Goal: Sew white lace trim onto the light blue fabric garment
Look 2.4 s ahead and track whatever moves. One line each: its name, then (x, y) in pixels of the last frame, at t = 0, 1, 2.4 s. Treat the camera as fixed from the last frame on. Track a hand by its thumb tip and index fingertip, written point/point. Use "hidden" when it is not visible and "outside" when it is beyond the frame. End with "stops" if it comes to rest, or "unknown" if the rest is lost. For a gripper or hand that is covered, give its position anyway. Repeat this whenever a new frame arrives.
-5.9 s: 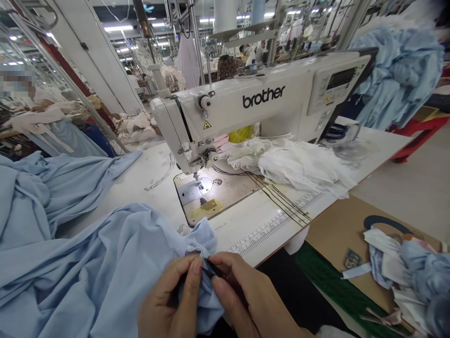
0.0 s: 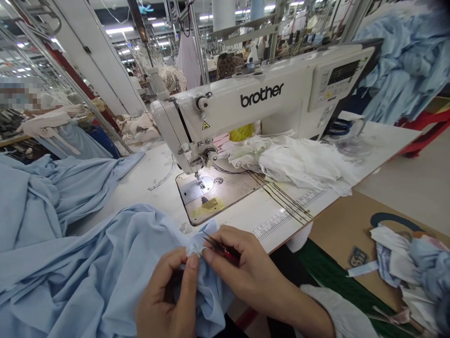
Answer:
red thread snips: (224, 250) (209, 267) (212, 269)
left hand: (196, 256)/(193, 260) (196, 255)/(195, 247) (196, 260)/(196, 250)
right hand: (205, 251)/(213, 265) (209, 276)/(201, 260) (210, 277)/(205, 268)

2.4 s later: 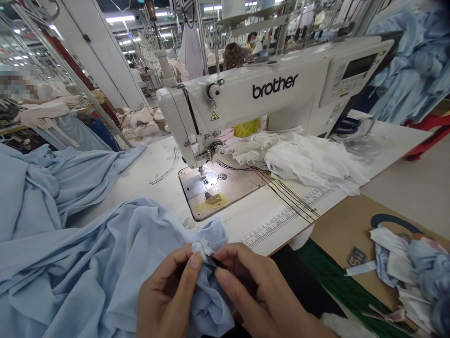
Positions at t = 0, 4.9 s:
light blue fabric garment: (112, 266) (152, 221)
red thread snips: (218, 265) (232, 157)
right hand: (216, 273)/(210, 264) (235, 247)/(233, 248)

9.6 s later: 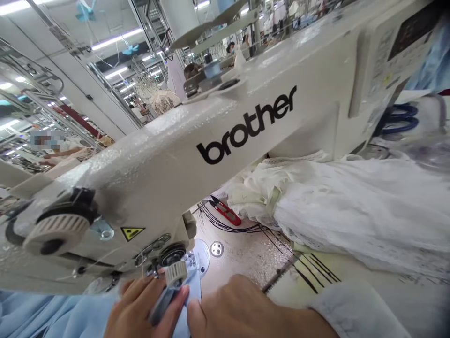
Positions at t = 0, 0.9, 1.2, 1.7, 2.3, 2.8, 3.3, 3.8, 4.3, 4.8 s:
light blue fabric garment: (74, 317) (80, 321) (75, 323) (77, 334) outside outside (82, 337) outside stops
left hand: (184, 291)/(178, 277) (176, 280)/(179, 265) (178, 274)/(181, 263) (182, 272)/(186, 268) (183, 270)/(167, 302) (185, 273)/(180, 286) (182, 275)/(187, 275) (182, 274)/(177, 295) (182, 274)/(183, 284) (180, 273)/(178, 297)
right hand: (198, 319)/(207, 331) (206, 306)/(208, 324) (204, 311)/(207, 324) (217, 310)/(213, 319) (209, 269)/(211, 271) (208, 269)/(208, 270) (205, 272)/(217, 274) (210, 272)/(213, 273) stops

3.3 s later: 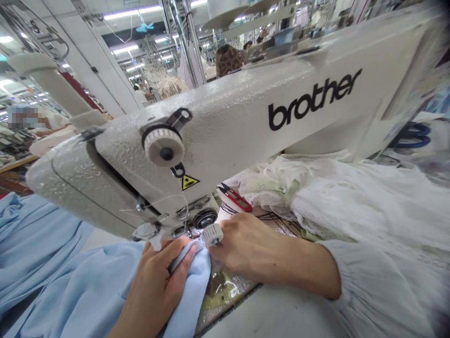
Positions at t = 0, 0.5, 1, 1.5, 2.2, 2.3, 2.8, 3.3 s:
light blue fabric garment: (95, 291) (92, 294) (93, 294) (91, 294) (98, 286) (97, 281) (100, 286) (91, 280)
left hand: (192, 250)/(195, 251) (192, 248)/(185, 267) (193, 248)/(193, 258) (192, 247)/(187, 268) (195, 259)/(206, 256) (196, 262)/(206, 257) (199, 273)/(209, 257) (193, 261)/(202, 248)
right hand: (215, 249)/(226, 253) (220, 250)/(223, 251) (221, 249)/(223, 253) (220, 249)/(220, 253) (222, 247)/(227, 255) (226, 244)/(232, 251) (225, 260)/(227, 264) (224, 254)/(224, 257)

